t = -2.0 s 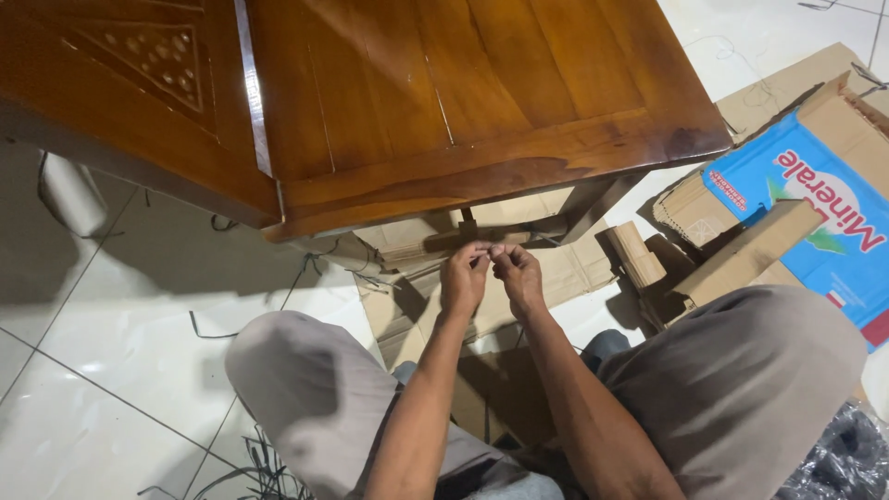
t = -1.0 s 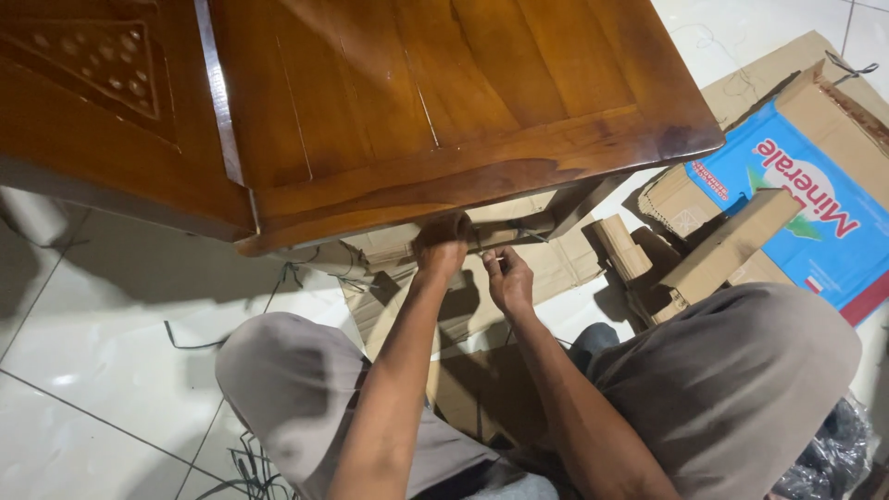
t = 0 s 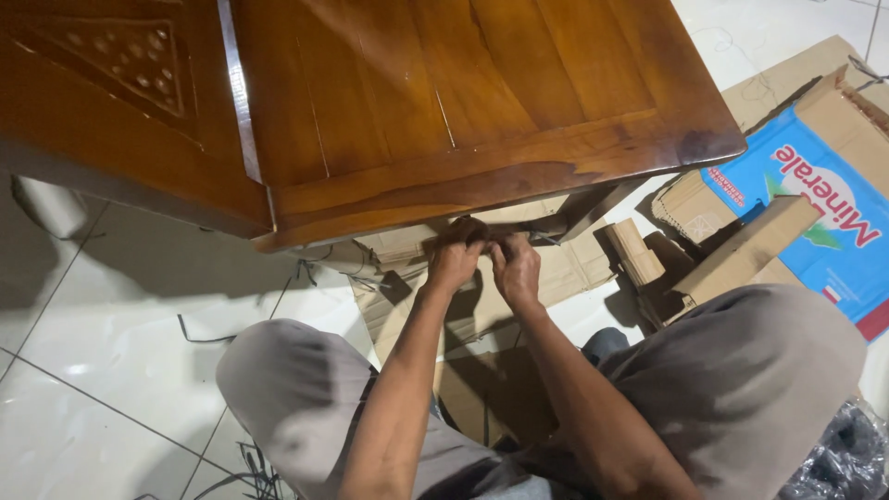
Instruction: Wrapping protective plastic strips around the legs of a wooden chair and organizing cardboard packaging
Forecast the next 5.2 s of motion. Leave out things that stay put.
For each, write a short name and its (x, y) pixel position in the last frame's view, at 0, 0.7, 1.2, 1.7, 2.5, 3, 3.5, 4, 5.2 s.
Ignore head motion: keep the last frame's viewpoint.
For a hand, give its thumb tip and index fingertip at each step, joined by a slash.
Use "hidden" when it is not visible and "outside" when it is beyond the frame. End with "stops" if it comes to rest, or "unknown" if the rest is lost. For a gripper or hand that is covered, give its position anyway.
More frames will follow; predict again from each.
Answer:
left hand: (490, 240)/(483, 231) (490, 246)/(478, 235) (490, 243)/(483, 236) (488, 243)/(483, 234) (488, 247)/(484, 244) (492, 243)/(488, 239) (490, 235)/(488, 235) (479, 241)/(475, 254) (488, 235)/(483, 228)
right hand: (492, 245)/(496, 245) (500, 242)/(502, 243) (497, 243)/(500, 243) (493, 244)/(496, 243) (496, 247)/(494, 248) (494, 243)/(495, 245) (495, 246)/(496, 249) (500, 252)/(497, 254) (506, 265)/(505, 269)

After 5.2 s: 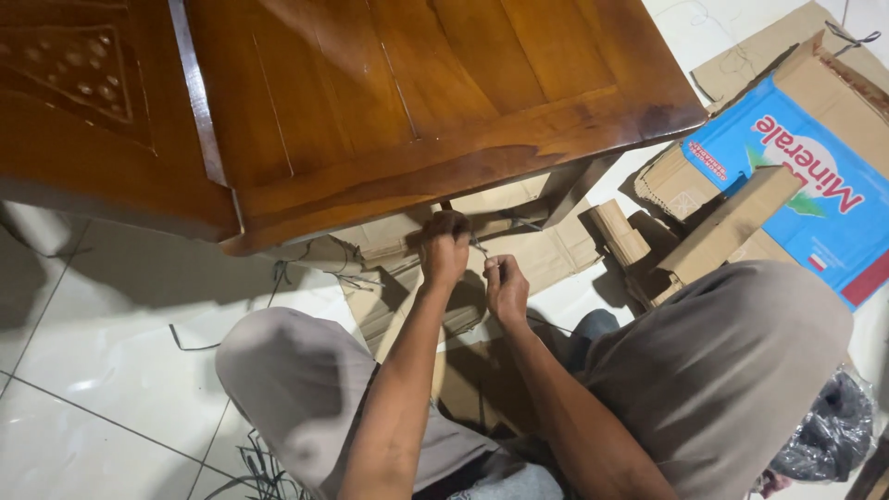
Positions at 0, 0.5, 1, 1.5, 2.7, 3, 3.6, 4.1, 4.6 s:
short black plastic tie strip: (478, 246) (466, 270) (466, 270) (466, 270) (466, 270) (466, 270) hidden hidden hidden
left hand: (469, 234)/(463, 227) (459, 258)/(455, 252) (408, 273)/(403, 254) (412, 270)/(402, 254) (436, 293)/(424, 260) (428, 312)/(425, 290) (374, 418)/(370, 406) (353, 474)/(354, 465) outside
right hand: (489, 263)/(489, 267) (479, 294)/(481, 295) (448, 317)/(450, 320) (463, 325)/(469, 324) (451, 335)/(455, 334) (428, 354)/(426, 349) (395, 432)/(392, 420) (389, 466)/(384, 451) (376, 449)/(379, 437)

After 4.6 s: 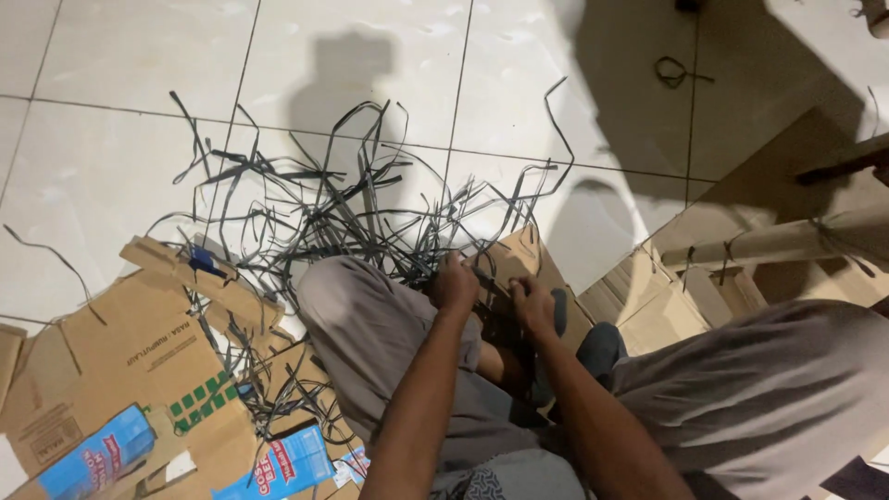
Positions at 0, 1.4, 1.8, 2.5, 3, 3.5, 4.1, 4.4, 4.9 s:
bent black plastic strip: hidden hidden hidden (462, 212) (521, 212) (541, 190) (568, 197) stops
long black plastic strip: hidden hidden hidden hidden hidden hidden (387, 163) (390, 171) (396, 182)
left hand: (464, 264)/(463, 255) (501, 287)/(501, 277) (499, 273)/(493, 262) (456, 252)/(451, 240) (493, 260)/(494, 254) (464, 265)/(465, 257) (404, 215)/(400, 204) (401, 222)/(394, 207) (410, 219)/(408, 218)
right hand: (511, 283)/(515, 282) (509, 277)/(512, 257) (505, 287)/(502, 272) (512, 289)/(511, 279) (503, 248)/(503, 251) (499, 252)/(503, 256) (493, 332)/(481, 291) (479, 339)/(475, 285) (490, 334)/(475, 287)

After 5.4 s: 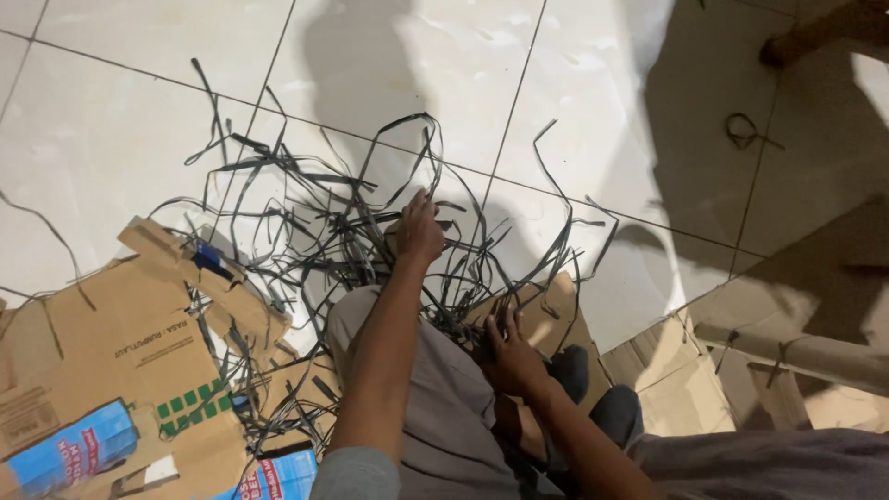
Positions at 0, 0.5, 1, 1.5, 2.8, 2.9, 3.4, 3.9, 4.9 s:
long black plastic strip: (432, 174) (444, 180) (488, 252) (548, 287) (568, 328) (574, 316) (584, 323) (604, 322) (724, 419)
left hand: (433, 223)/(437, 212) (444, 217)/(445, 207) (496, 273)/(493, 266) (532, 334)/(532, 323) (512, 289)/(511, 283) (518, 290)/(516, 283) (545, 335)/(545, 327) (570, 347)/(576, 337) (712, 345)/(735, 334)
right hand: (491, 374)/(489, 317) (496, 370)/(493, 317) (491, 357)/(492, 318) (539, 309)/(545, 314) (639, 305)/(644, 309) (619, 307)/(655, 313) (568, 305)/(571, 299) (612, 319)/(614, 316) (703, 417)/(703, 417)

